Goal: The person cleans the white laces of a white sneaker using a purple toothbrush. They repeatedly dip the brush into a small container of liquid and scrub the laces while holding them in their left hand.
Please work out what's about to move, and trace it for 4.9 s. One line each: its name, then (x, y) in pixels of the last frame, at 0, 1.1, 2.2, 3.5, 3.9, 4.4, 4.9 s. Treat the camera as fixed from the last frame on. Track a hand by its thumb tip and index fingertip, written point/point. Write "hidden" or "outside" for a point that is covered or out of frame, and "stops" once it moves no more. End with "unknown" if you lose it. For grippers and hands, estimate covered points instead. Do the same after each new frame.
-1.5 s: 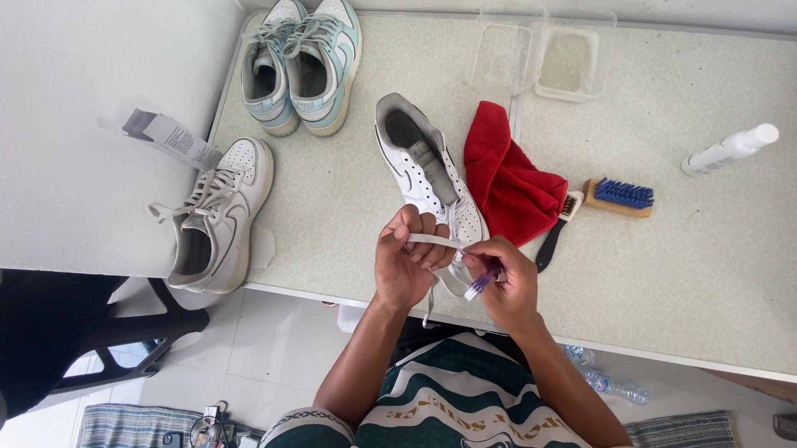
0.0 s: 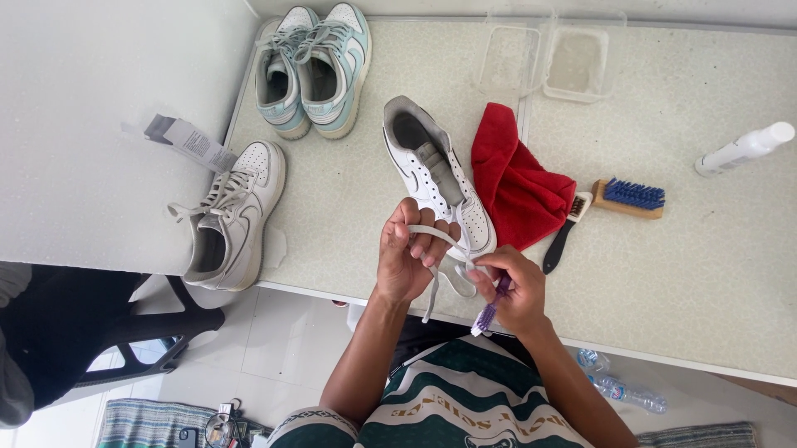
purple toothbrush: (497, 296) (502, 256) (515, 260) (497, 256) (493, 252) (505, 263) (492, 261)
white shoelace: (442, 236) (447, 247) (482, 247) (478, 263) (469, 257) (478, 257) (472, 263)
left hand: (399, 226)/(407, 235) (423, 224)/(420, 259) (458, 232)/(463, 260) (467, 254)/(474, 279) (460, 249)/(466, 274) (471, 245)/(477, 266) (468, 252)/(466, 279)
right hand: (468, 270)/(476, 265) (461, 263)/(466, 259) (539, 253)/(510, 273) (519, 248)/(495, 254) (514, 243)/(493, 257) (529, 253)/(502, 266) (514, 254)/(485, 266)

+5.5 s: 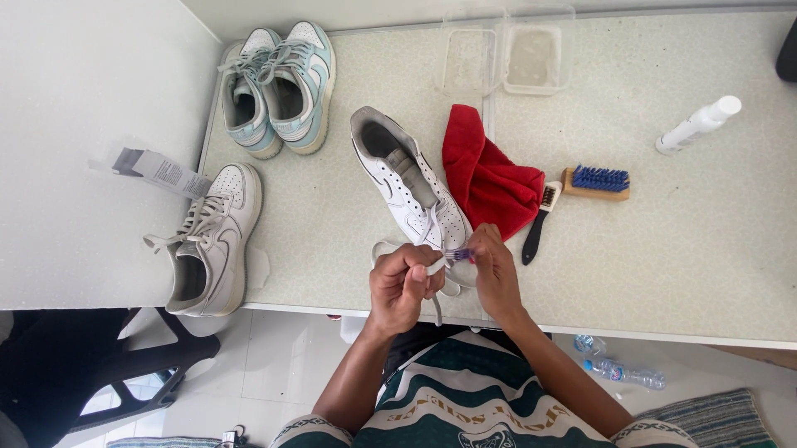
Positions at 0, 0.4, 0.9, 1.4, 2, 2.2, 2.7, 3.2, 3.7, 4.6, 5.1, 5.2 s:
purple toothbrush: (468, 254) (468, 262) (460, 268) (466, 263) (471, 262) (472, 261) (472, 266) (467, 255) (461, 259) (472, 258) (464, 245) (477, 247)
white shoelace: (437, 264) (433, 266) (436, 273) (429, 267) (439, 262) (449, 263) (441, 265) (429, 264) (440, 265) (444, 252) (427, 247) (429, 244)
left hand: (422, 261)/(421, 287) (418, 261)/(417, 287) (427, 263)/(428, 289) (413, 261)/(414, 286) (424, 254)/(423, 279) (437, 258)/(435, 283) (425, 259)/(424, 285) (411, 258)/(415, 285) (429, 254)/(431, 280) (431, 242)/(428, 269) (408, 236)/(409, 264) (407, 229)/(409, 257)
right hand: (486, 246)/(467, 264) (484, 258)/(469, 270) (475, 259)/(459, 269) (481, 259)/(465, 271) (488, 259)/(473, 271) (488, 258)/(468, 267) (490, 259)/(467, 266) (484, 255)/(466, 266) (478, 255)/(457, 259) (491, 252)/(467, 260) (482, 243)/(468, 259) (494, 244)/(471, 255)

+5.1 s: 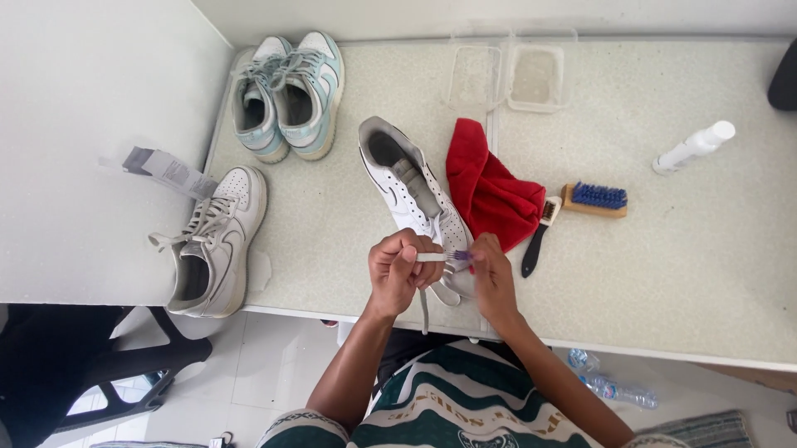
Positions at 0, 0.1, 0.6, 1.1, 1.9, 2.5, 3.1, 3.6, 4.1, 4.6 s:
left hand: (415, 244)/(415, 272) (414, 238)/(414, 265) (406, 240)/(412, 264) (400, 242)/(406, 265) (439, 243)/(439, 271) (429, 237)/(430, 266) (418, 237)/(423, 265) (442, 246)/(440, 272) (428, 243)/(427, 270) (439, 256)/(437, 282)

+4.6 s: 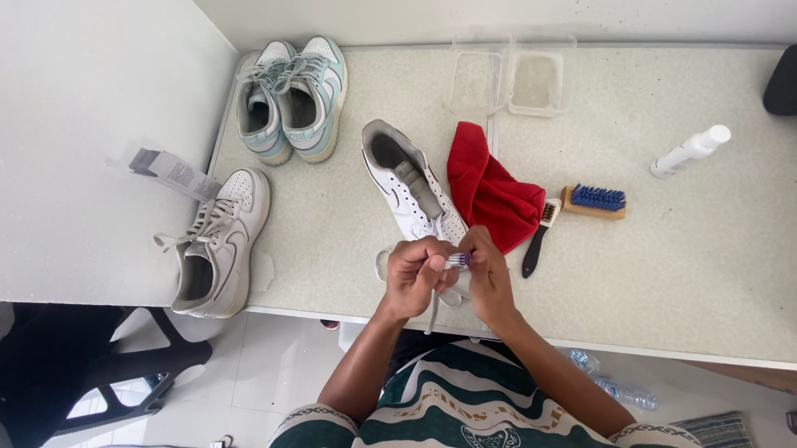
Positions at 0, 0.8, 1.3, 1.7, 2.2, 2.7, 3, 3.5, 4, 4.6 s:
purple toothbrush: (467, 259) (478, 257) (474, 271) (513, 271) (503, 282) (488, 278) (490, 272) (477, 269) (481, 275) (469, 272)
white shoelace: (448, 263) (432, 257) (439, 260) (448, 263) (441, 265) (436, 258) (437, 255) (441, 274) (435, 273) (432, 273)
left hand: (442, 254)/(440, 280) (413, 250)/(418, 276) (423, 253)/(431, 274) (426, 257)/(430, 274) (412, 240)/(412, 259) (409, 229)/(407, 245) (405, 232)/(405, 246) (415, 266)/(421, 281) (408, 268)/(415, 284) (401, 266)/(410, 279)
right hand: (485, 256)/(460, 267) (501, 261)/(479, 274) (448, 269)/(442, 263) (475, 270)/(476, 274) (462, 295)/(467, 289) (453, 283)/(457, 280) (474, 275)/(462, 262) (495, 266)/(476, 277) (498, 270)/(472, 277) (488, 272)/(468, 283)

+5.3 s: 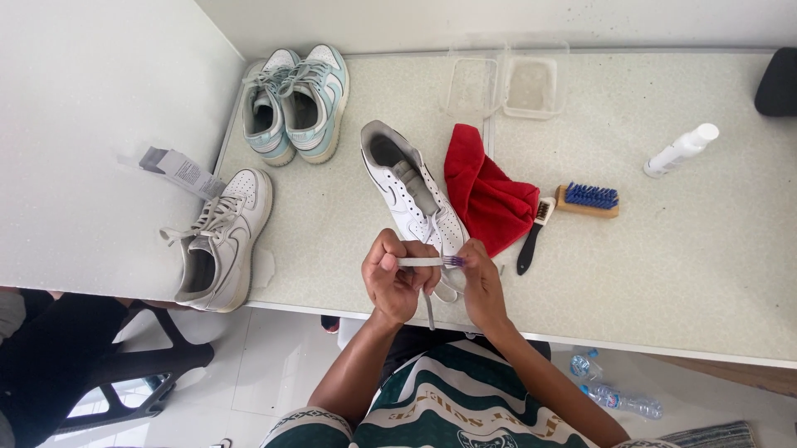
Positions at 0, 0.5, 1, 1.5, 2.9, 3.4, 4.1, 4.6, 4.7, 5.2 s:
purple toothbrush: (461, 261) (478, 265) (480, 260) (479, 254) (501, 242) (483, 256) (486, 257) (477, 248) (467, 246) (469, 246)
white shoelace: (422, 261) (428, 250) (437, 258) (415, 231) (426, 237) (419, 229) (428, 230) (442, 241) (436, 250) (437, 242)
left hand: (386, 255)/(401, 268) (393, 246)/(408, 258) (398, 265)/(419, 266) (357, 202)/(378, 219) (392, 224)/(391, 248) (381, 202)/(383, 228) (396, 205)/(403, 243) (437, 236)/(443, 269) (437, 243)/(443, 276) (432, 235)/(439, 271)
right hand: (479, 259)/(458, 271) (500, 258)/(466, 267) (501, 254)/(472, 261) (496, 278)/(449, 248) (456, 243)/(460, 248) (440, 258)/(445, 262) (447, 250)/(444, 258) (500, 243)/(472, 250) (487, 232)/(462, 246) (486, 228)/(468, 248)

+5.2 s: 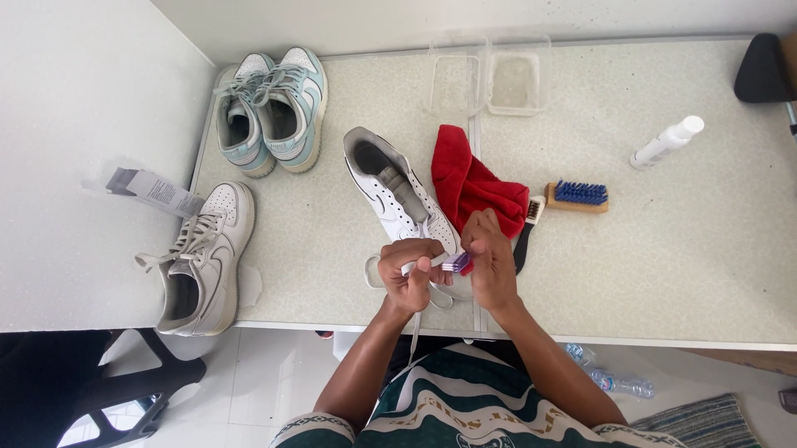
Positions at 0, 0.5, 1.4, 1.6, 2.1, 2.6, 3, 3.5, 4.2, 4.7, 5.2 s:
purple toothbrush: (464, 259) (462, 248) (461, 258) (461, 271) (459, 252) (462, 246) (516, 231) (461, 241) (455, 237) (465, 258) (495, 231)
white shoelace: (432, 261) (425, 271) (440, 279) (448, 284) (419, 261) (415, 242) (399, 241) (395, 244) (409, 241) (432, 236) (443, 224)
partly unlaced white sneaker: (400, 195) (400, 195) (400, 195) (400, 195) (400, 195) (400, 195) (400, 195) (396, 189) (382, 179) stops
left hand: (428, 256)/(435, 290) (412, 267)/(420, 297) (424, 277)/(434, 307) (446, 277)/(448, 308) (399, 257)/(414, 288) (382, 239)/(408, 272) (362, 237)/(390, 271) (361, 242)/(384, 274) (395, 237)/(409, 269) (417, 231)/(432, 261) (422, 241)/(422, 264)
right hand: (481, 241)/(463, 259) (479, 235)/(462, 255) (482, 248)/(464, 267) (482, 256)/(455, 272) (479, 238)/(455, 257) (486, 232)/(456, 251) (544, 222)/(497, 242) (442, 255)/(468, 212) (474, 237)/(456, 245) (433, 247)/(431, 221) (485, 193)/(482, 194)

